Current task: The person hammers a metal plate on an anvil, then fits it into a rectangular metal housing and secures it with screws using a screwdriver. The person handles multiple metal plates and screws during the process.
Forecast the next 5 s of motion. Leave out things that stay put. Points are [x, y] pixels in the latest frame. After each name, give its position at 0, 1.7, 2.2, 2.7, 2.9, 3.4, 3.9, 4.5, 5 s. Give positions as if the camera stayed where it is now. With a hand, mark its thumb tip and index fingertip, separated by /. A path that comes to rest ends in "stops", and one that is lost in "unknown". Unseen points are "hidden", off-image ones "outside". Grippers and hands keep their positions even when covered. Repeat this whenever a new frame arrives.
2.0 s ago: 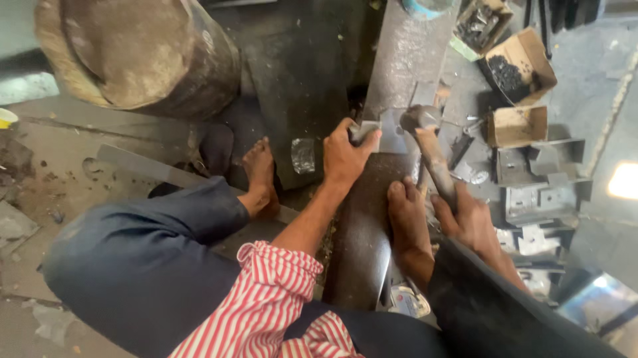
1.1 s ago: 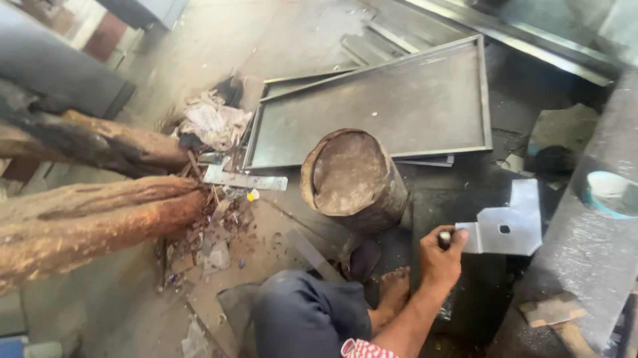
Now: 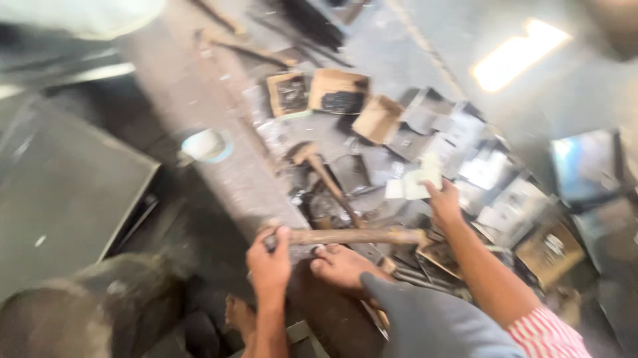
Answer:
wooden-handled sledge hammer: [334, 237] [341, 217] [341, 217] [354, 202] [352, 224] [334, 219] [330, 228] [338, 213] [344, 212]
short steel chisel: [270, 242] [318, 259] [274, 272] hidden hidden hidden hidden hidden [252, 244]
L-shaped metal plate with hole: [417, 182] hidden hidden [443, 172] stops
L-shaped metal plate with hole: hidden [296, 221] [241, 241] [266, 236] [258, 242] [266, 248] [260, 251] [273, 261] [282, 264]
left hand: [282, 227]/[278, 227] [289, 217]/[297, 218] [245, 238]/[252, 243] [277, 224]/[280, 221] [272, 225]/[279, 222] [282, 220]/[269, 222] [282, 220]/[267, 220] [291, 225]/[277, 219] [248, 240]/[242, 235]

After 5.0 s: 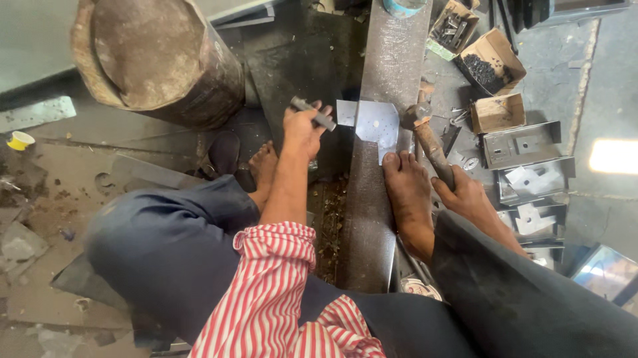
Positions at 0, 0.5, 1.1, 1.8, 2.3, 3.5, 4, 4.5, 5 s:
wooden-handled sledge hammer: [429, 142] [527, 112] [478, 141] [466, 122] hidden hidden [472, 102] [573, 172] [494, 142]
short steel chisel: [313, 113] [390, 88] [389, 93] [387, 105] [386, 97] [370, 97] [370, 93] [367, 97] [363, 100]
left hand: [316, 105]/[308, 100] [389, 106]/[384, 95] [389, 108]/[384, 99] [386, 112]/[388, 95] [385, 110]/[388, 95] [380, 112]/[371, 91] [378, 111]/[367, 90] [379, 111]/[366, 91] [377, 110]/[364, 95]
right hand: [437, 181]/[449, 178] [487, 178]/[491, 170] [465, 201]/[468, 204] [397, 167]/[395, 156] [395, 165]/[395, 155] [395, 163]/[395, 154] [395, 164]/[396, 152] [394, 160]/[397, 150] [398, 157]/[400, 151]

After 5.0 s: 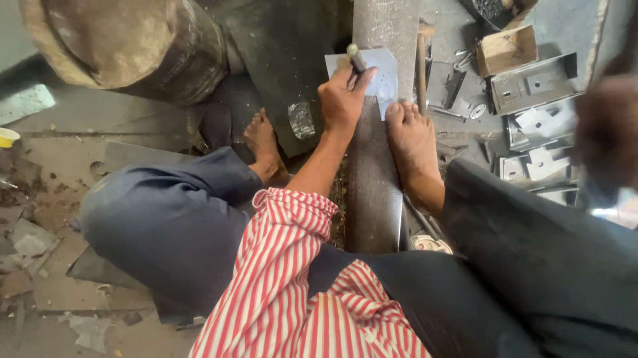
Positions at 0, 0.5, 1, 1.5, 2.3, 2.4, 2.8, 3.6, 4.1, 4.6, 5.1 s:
wooden-handled sledge hammer: [511, 94] [431, 71] [482, 78] [479, 80] [473, 82] [480, 79] hidden hidden [496, 75] [494, 82] [492, 88]
short steel chisel: [357, 60] [348, 60] [357, 56] [363, 63] [361, 46] [363, 46] [362, 48] [379, 48] [380, 58] [393, 60] [360, 41]
left hand: [373, 70]/[357, 53] [371, 62]/[349, 55] [373, 61]/[359, 51] [377, 72]/[365, 57] [381, 55]/[366, 43] [383, 53]/[369, 39] [384, 58]/[373, 47] [390, 65]/[383, 44] [388, 67]/[385, 42] [394, 78]/[393, 50] [364, 36]/[363, 33]
right hand: [400, 121]/[402, 114] [453, 139]/[463, 135] [483, 152]/[490, 163] [396, 123]/[399, 115] [482, 160]/[488, 168] [491, 157]/[497, 168] [399, 123]/[402, 116] [400, 131]/[400, 128] [401, 129]/[400, 123] [396, 120]/[398, 117] [490, 169]/[498, 166]

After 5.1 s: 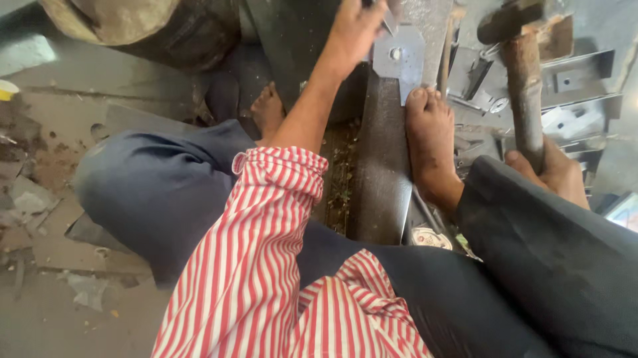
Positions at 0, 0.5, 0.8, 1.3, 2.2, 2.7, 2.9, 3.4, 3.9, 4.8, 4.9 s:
wooden-handled sledge hammer: [523, 75] [464, 66] [506, 67] [538, 69] [623, 76] [584, 65] [571, 62] [533, 71] [501, 78] [512, 43] [481, 34]
short steel chisel: [384, 15] [389, 17] [401, 21] [416, 28] [418, 28] [418, 40] [416, 26] [422, 38] [357, 4] [311, 37] [312, 38]
L-shaped metal plate with hole: [396, 55] [396, 55] [396, 55] [396, 55] [396, 55] [396, 55] [396, 55] [396, 55] [396, 55] [363, 67] [363, 66]
left hand: [389, 9]/[388, 6] [395, 17]/[391, 6] [413, 36]/[401, 12] [419, 51]/[418, 14] [421, 46]/[412, 34] [420, 58]/[420, 40] [420, 51]/[414, 39] [418, 54]/[424, 30] [370, 16]/[357, 9] [336, 59]/[317, 47] [336, 57]/[318, 48]
right hand: [511, 162]/[519, 161] [467, 144]/[475, 136] [501, 144]/[506, 155] [423, 108]/[424, 106] [524, 126]/[526, 137] [451, 106]/[454, 105] [474, 117]/[477, 114] [426, 108]/[427, 103] [509, 166]/[516, 161] [405, 115]/[407, 107] [406, 115]/[407, 106]

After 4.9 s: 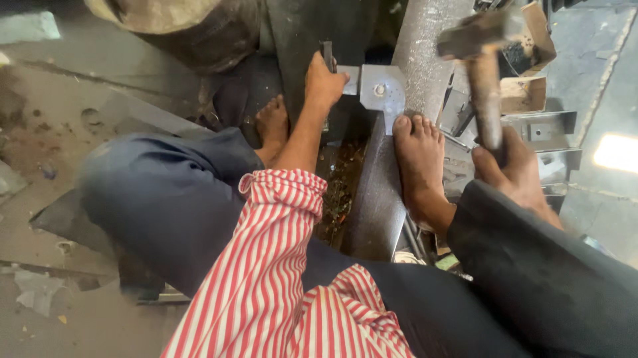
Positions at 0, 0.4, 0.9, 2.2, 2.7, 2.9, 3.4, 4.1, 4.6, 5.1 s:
wooden-handled sledge hammer: [483, 80] [417, 95] [445, 102] [469, 57] [522, 75] [492, 65] [465, 38] [462, 44] [539, 103] [455, 119]
short steel chisel: [328, 56] [324, 58] [313, 27] [347, 46] [430, 59] [412, 63] [377, 70] [376, 76] [388, 83] [391, 83]
L-shaped metal plate with hole: [380, 89] [374, 88] [387, 86] [382, 95] [450, 72] [441, 80] [441, 83] [438, 93] [446, 91] [438, 95]
left hand: [347, 77]/[331, 65] [345, 74]/[327, 62] [339, 34]/[309, 25] [363, 56]/[355, 50] [416, 76]/[419, 53] [413, 105]/[413, 95] [397, 88]/[368, 62] [400, 92]/[381, 77] [411, 93]/[394, 82] [413, 95]/[394, 81]
right hand: [409, 139]/[410, 131] [442, 137]/[450, 131] [453, 152]/[462, 160] [439, 121]/[447, 120] [508, 135]/[514, 137] [489, 128]/[506, 120] [450, 101]/[459, 83] [467, 69]/[487, 50] [501, 153]/[506, 151] [469, 161]/[486, 149]

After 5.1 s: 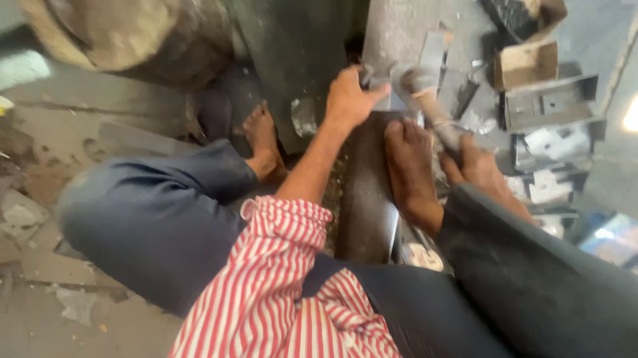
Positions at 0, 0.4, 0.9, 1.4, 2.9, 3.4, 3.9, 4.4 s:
wooden-handled sledge hammer: [433, 109] [440, 109] [471, 113] [446, 85] [450, 103] [456, 89] [495, 111] [490, 112]
short steel chisel: [365, 77] [365, 78] [361, 74] [363, 76] [358, 62] [362, 60] hidden hidden
L-shaped metal plate with hole: [404, 89] [405, 89] [409, 84] [408, 86] [405, 78] [407, 83] [412, 81] [375, 74]
left hand: [389, 86]/[369, 73] [386, 89]/[365, 73] [384, 89]/[366, 78] [385, 85]/[367, 76] [382, 79]/[361, 67] [380, 65]/[353, 54] [399, 78]/[366, 55] [379, 79]/[361, 63]
right hand: [450, 154]/[469, 137] [442, 163]/[455, 157] [457, 154]/[467, 143] [439, 147]/[451, 148] [446, 146]/[455, 139] [449, 147]/[456, 145] [468, 137]/[475, 127] [409, 160]/[411, 147]

